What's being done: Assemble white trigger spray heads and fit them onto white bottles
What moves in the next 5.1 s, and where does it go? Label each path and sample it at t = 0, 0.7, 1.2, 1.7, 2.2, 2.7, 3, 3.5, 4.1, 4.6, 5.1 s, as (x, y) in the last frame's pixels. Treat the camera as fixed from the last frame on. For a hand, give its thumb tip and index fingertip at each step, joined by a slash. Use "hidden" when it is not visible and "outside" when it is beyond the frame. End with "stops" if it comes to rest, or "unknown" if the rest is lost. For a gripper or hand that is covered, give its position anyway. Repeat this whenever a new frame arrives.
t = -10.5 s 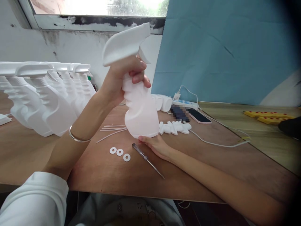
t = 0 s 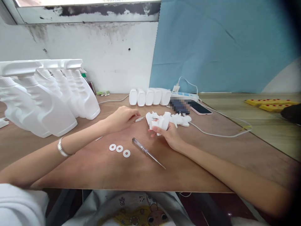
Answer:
white trigger spray head: (161, 124) (147, 127) (126, 123) (132, 137) (132, 138) (133, 139) (133, 139) (133, 139) (133, 138) (133, 140) (135, 140)
clear-handled screwdriver: (147, 153) (147, 153) (143, 147) (152, 160) (146, 156) (149, 152) (148, 154) (146, 150) (151, 132) stops
white ring gasket: hidden hidden (123, 126) (130, 137) (131, 138) (132, 140) (132, 140) (132, 140) (133, 138) (133, 141) (133, 143)
left hand: (136, 116)/(139, 119) (146, 137)/(148, 125) (130, 131)/(126, 124) (133, 142)/(136, 136) (135, 143)/(138, 135) (135, 145)/(138, 137) (135, 145)/(138, 137) (135, 144)/(137, 138) (134, 143)/(138, 136) (133, 142)/(138, 139) (131, 142)/(138, 140)
right hand: (153, 127)/(153, 123) (149, 128)/(144, 125) (140, 149)/(144, 147) (151, 163)/(158, 169) (149, 161)/(147, 162) (150, 154)/(147, 154) (146, 158)/(146, 160) (146, 152)/(143, 152) (153, 134)/(155, 131) (150, 134)/(152, 131) (152, 131)/(154, 128)

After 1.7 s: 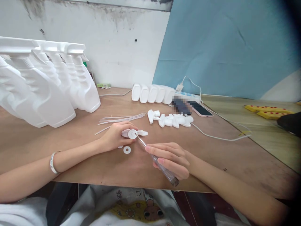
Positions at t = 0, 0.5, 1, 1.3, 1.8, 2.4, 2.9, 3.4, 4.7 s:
white trigger spray head: (134, 134) (134, 134) (135, 136) (135, 136) (135, 136) (135, 135) (135, 137) (136, 137) (153, 115)
clear-handled screwdriver: (156, 159) (149, 154) (152, 150) (151, 152) (150, 148) (157, 131) (155, 130) (155, 130) (151, 166)
white ring gasket: (133, 134) (133, 134) (135, 137) (134, 137) (134, 136) (135, 135) (135, 138) (134, 140) (128, 146)
left hand: (135, 139)/(138, 133) (137, 141)/(141, 132) (137, 142)/(141, 134) (137, 142)/(141, 134) (137, 141)/(140, 135) (136, 140)/(140, 133) (135, 139)/(141, 136) (133, 139)/(140, 137) (158, 119)/(151, 113)
right hand: (156, 162)/(163, 169) (152, 159)/(150, 161) (154, 153)/(152, 153) (150, 156)/(151, 159) (150, 151)/(148, 151) (159, 133)/(161, 129) (156, 132)/(157, 129) (158, 129)/(159, 126) (148, 175)/(153, 172)

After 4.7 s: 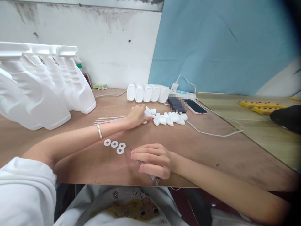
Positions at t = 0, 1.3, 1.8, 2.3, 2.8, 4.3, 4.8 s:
clear-handled screwdriver: (141, 163) (138, 141) stops
white plastic bottle: (83, 90) (83, 90) (127, 95) (129, 113) (122, 99) (140, 109) (141, 109)
white trigger spray head: (67, 51) (73, 50) hidden (84, 17) hidden hidden hidden
thin white dip tube: hidden hidden hidden hidden hidden (82, 65) (65, 66)
left hand: (152, 118)/(145, 112) (92, 57)/(74, 43) (97, 18)/outside (122, 43)/(119, 63) (89, 27)/(76, 51) outside unknown
right hand: (139, 172)/(144, 169) (141, 145)/(131, 143) (145, 128)/(146, 113) (143, 142)/(138, 129) (165, 124)/(153, 110) (149, 126)/(160, 119) (151, 122)/(162, 114)

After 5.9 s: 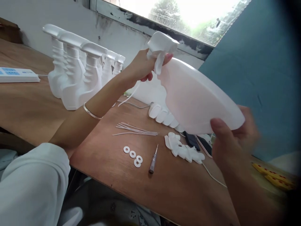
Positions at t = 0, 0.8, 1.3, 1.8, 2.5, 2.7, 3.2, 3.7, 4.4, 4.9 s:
white plastic bottle: (198, 99) (147, 103) (146, 109) (146, 110) (148, 107) stops
white trigger spray head: (162, 46) (174, 34) (175, 38) (174, 42) (175, 42) (173, 42) (184, 155) (193, 195) (211, 187) (165, 143)
thin white dip tube: (130, 95) hidden hidden hidden hidden hidden (147, 111) (150, 134) (136, 130) (144, 129)
left hand: (162, 51)/(162, 63) (159, 43)/(156, 51) (150, 35)/(160, 33) (151, 39)/(158, 41) (155, 43)/(165, 34) (161, 57)/(156, 63) (175, 147)/(182, 139) (165, 172)/(162, 172) (160, 142)/(150, 145) (161, 126)/(166, 121)
right hand: (213, 117)/(215, 104) (150, 98)/(150, 94) (145, 103)/(148, 101) (146, 102)/(151, 101) (145, 96)/(152, 95) (167, 78)/(165, 80) (183, 142)/(176, 134) (183, 185)/(172, 175) (208, 184)/(203, 173) (171, 144)/(173, 138)

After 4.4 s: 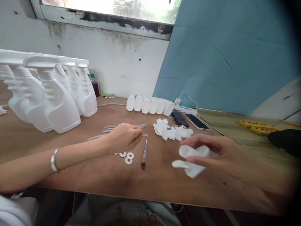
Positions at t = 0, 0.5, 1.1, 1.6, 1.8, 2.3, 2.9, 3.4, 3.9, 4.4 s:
clear-handled screwdriver: (145, 151) (145, 151) (145, 150) (163, 156) (161, 157) (154, 152) (162, 135) (162, 133) (161, 139) (154, 148)
white trigger spray head: (193, 160) (148, 133) (136, 135) (137, 137) stops
thin white dip tube: (113, 131) (126, 126) stops
left hand: (141, 134)/(134, 139) (142, 118)/(146, 112) (133, 140)/(138, 133) (132, 141)/(138, 133) (132, 141)/(138, 134) (133, 142)/(139, 136) (133, 140)/(138, 134) (132, 140)/(138, 135) stops
right hand: (189, 159)/(185, 149) (151, 133)/(155, 126) (148, 156)/(144, 155) (165, 161)/(172, 168) (162, 160)/(169, 170) (150, 154)/(156, 161) (159, 136)/(168, 136) (161, 132)/(172, 133) (160, 142)/(169, 144) (153, 154)/(159, 161)

